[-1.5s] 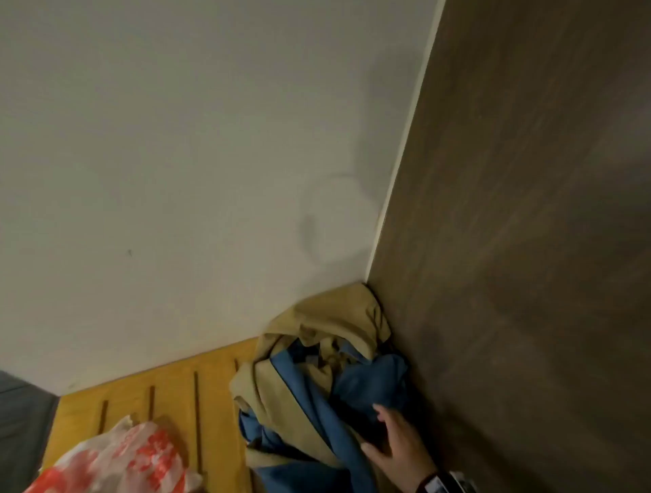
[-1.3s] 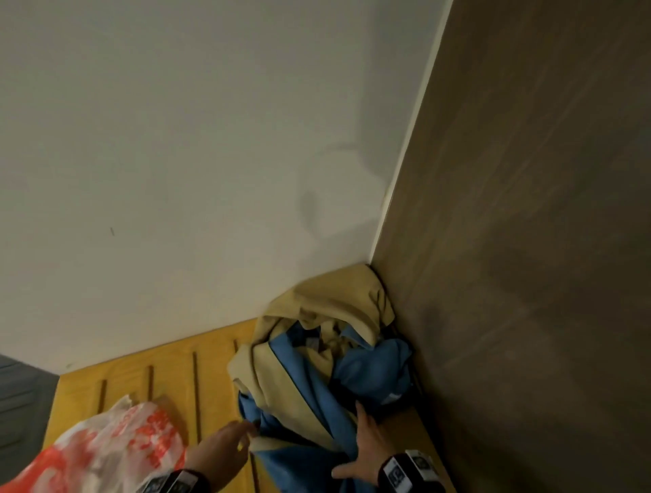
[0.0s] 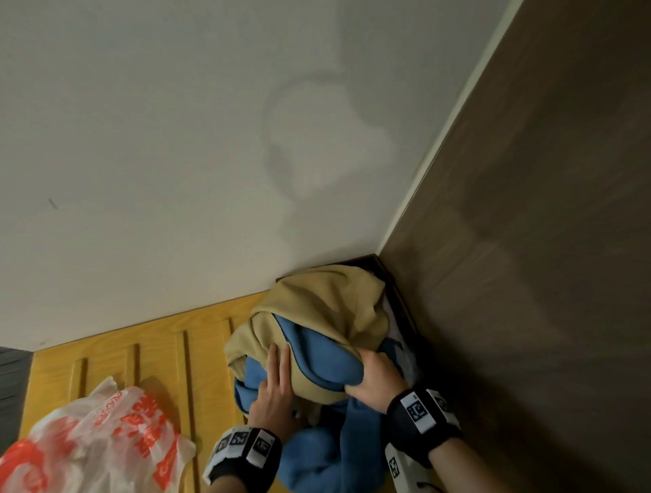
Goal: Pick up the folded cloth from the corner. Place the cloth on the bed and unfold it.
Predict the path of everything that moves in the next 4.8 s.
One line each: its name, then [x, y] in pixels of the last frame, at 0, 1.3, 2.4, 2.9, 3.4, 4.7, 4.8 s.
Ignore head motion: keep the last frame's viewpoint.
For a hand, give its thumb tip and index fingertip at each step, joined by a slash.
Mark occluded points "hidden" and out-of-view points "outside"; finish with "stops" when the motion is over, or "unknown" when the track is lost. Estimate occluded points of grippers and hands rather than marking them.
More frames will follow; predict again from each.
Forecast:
blue and tan cloth: [317, 371] [292, 438] [298, 399] [294, 492] outside hidden hidden
left hand: [307, 408]/[284, 344] [251, 455]/[261, 405] [271, 407]/[268, 324] [265, 479]/[293, 423] outside unknown
right hand: [343, 383]/[341, 359] [343, 458]/[355, 429] [335, 391]/[327, 359] outside/[315, 482] outside unknown

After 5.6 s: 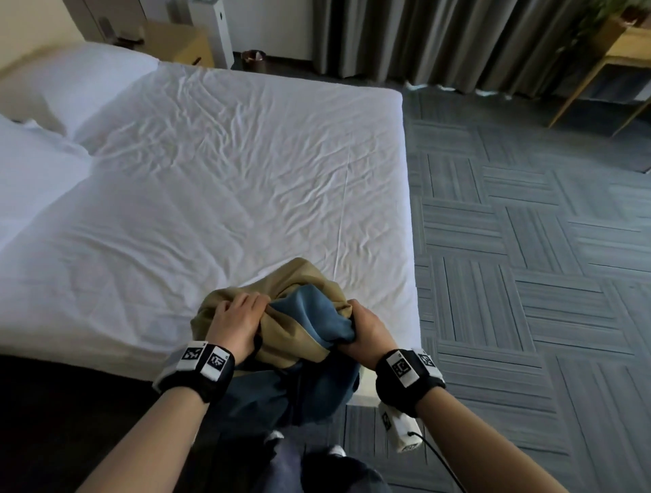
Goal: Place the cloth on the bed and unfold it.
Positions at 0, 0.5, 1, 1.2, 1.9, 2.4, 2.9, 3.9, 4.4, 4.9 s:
blue and tan cloth: [288, 341] [307, 213] [315, 205] [315, 205] [312, 209] [308, 233] [298, 241] [272, 259] [280, 265] [285, 268]
left hand: [250, 331]/[266, 301] [268, 174]/[282, 159] [270, 232]/[278, 217] [278, 248]/[282, 236] [299, 238]/[292, 237] [282, 256]/[273, 256] [271, 269]/[258, 260] [244, 345]/[253, 335] [266, 334]/[252, 324] [240, 333]/[237, 328]
right hand: [332, 343]/[343, 319] [344, 197]/[346, 182] [333, 251]/[332, 241] [337, 255]/[337, 246] [320, 258]/[317, 255] [321, 262]/[334, 248] [298, 299]/[296, 294] [251, 327]/[267, 327] [337, 319]/[334, 323] [331, 324]/[342, 305]

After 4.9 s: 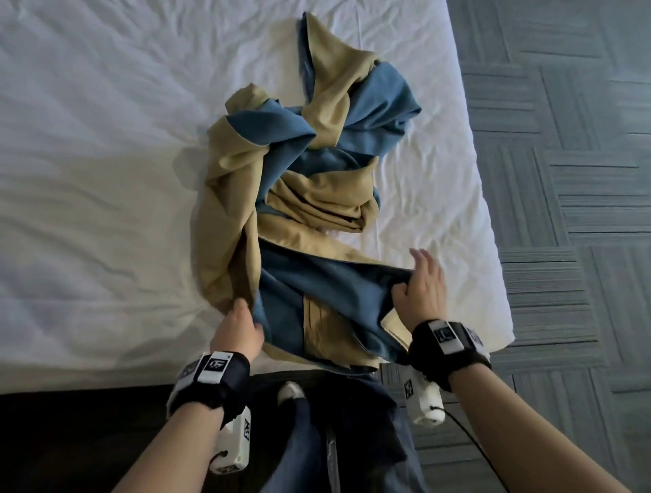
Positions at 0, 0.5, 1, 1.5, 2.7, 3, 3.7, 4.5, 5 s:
blue and tan cloth: [310, 203] [303, 205] [312, 214] [294, 211] [308, 230] [305, 215] [322, 196] [332, 87] [327, 123]
left hand: [254, 322]/[247, 314] [241, 303]/[243, 310] [212, 343]/[202, 330] [242, 296]/[243, 291] [238, 367]/[227, 348] [270, 301]/[220, 263] [274, 226]/[230, 199] [282, 56]/[288, 25] [319, 163]/[270, 125]
right hand: [404, 287]/[415, 251] [369, 280]/[368, 280] [462, 347]/[460, 325] [357, 285]/[356, 283] [404, 339]/[416, 324] [357, 291]/[382, 254] [381, 211]/[399, 193] outside [353, 130]/[391, 100]

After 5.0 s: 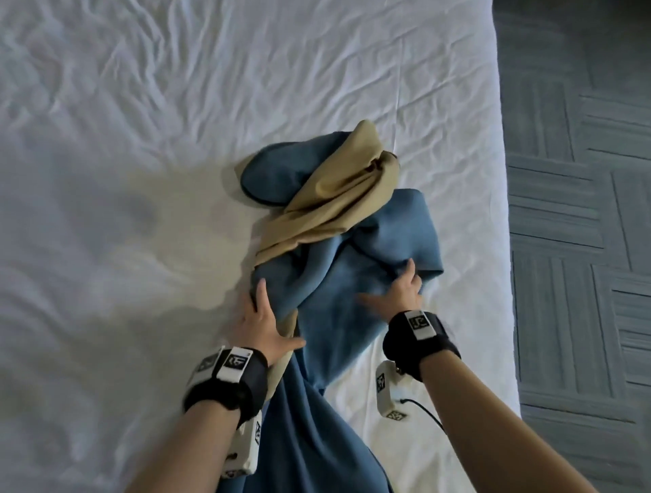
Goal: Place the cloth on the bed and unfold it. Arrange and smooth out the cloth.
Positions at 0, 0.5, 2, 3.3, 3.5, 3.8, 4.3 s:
blue and tan cloth: [325, 285] [320, 263] [307, 334] [283, 304] stops
left hand: [304, 339]/[259, 278] [288, 307]/[270, 264] [187, 396]/[171, 356] [447, 437]/[454, 427] [433, 371]/[440, 365] [432, 309]/[430, 302] [415, 230]/[379, 224]
right hand: [356, 297]/[411, 261] [368, 251]/[380, 242] [431, 458]/[440, 445] [551, 425]/[534, 431] [523, 346]/[510, 353] [483, 256]/[469, 261] [428, 159]/[406, 107]

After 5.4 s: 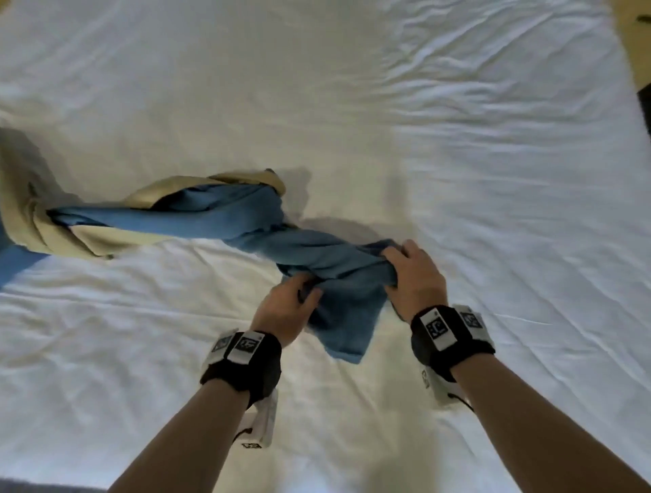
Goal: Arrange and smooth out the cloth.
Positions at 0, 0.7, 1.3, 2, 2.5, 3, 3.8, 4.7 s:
blue and tan cloth: [193, 219] [278, 221] [317, 246] [421, 259] [410, 265] [440, 271] [490, 288] [490, 265]
left hand: [318, 291]/[316, 282] [344, 274]/[342, 216] [396, 265]/[400, 254] [525, 282]/[534, 237] [508, 262]/[504, 250] [577, 282]/[556, 235] [639, 309]/[635, 297] [639, 283]/[642, 249]
right hand: [382, 284]/[380, 257] [420, 314]/[440, 248] [502, 291]/[489, 272] [607, 292]/[628, 245] [575, 278]/[575, 228] [645, 341]/[643, 298] outside outside

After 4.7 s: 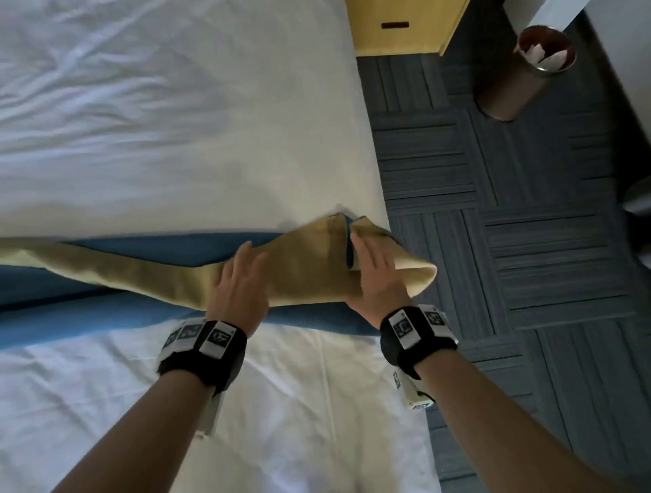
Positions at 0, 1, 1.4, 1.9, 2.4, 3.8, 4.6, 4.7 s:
blue and tan cloth: [198, 285] [176, 261] [178, 275] [163, 282] [194, 302] [151, 276] [163, 279] [154, 277]
left hand: [260, 293]/[266, 251] [239, 254]/[243, 224] [236, 319]/[240, 302] [246, 335]/[238, 321] [272, 371]/[251, 337] [261, 284]/[254, 273] [300, 303]/[290, 319] [308, 320]/[303, 341]
right hand: [345, 297]/[358, 232] [350, 246]/[343, 227] [313, 327]/[319, 298] [311, 348]/[327, 313] [363, 361]/[357, 349] [348, 225]/[341, 222] [347, 236]/[337, 223] [351, 206]/[343, 196]

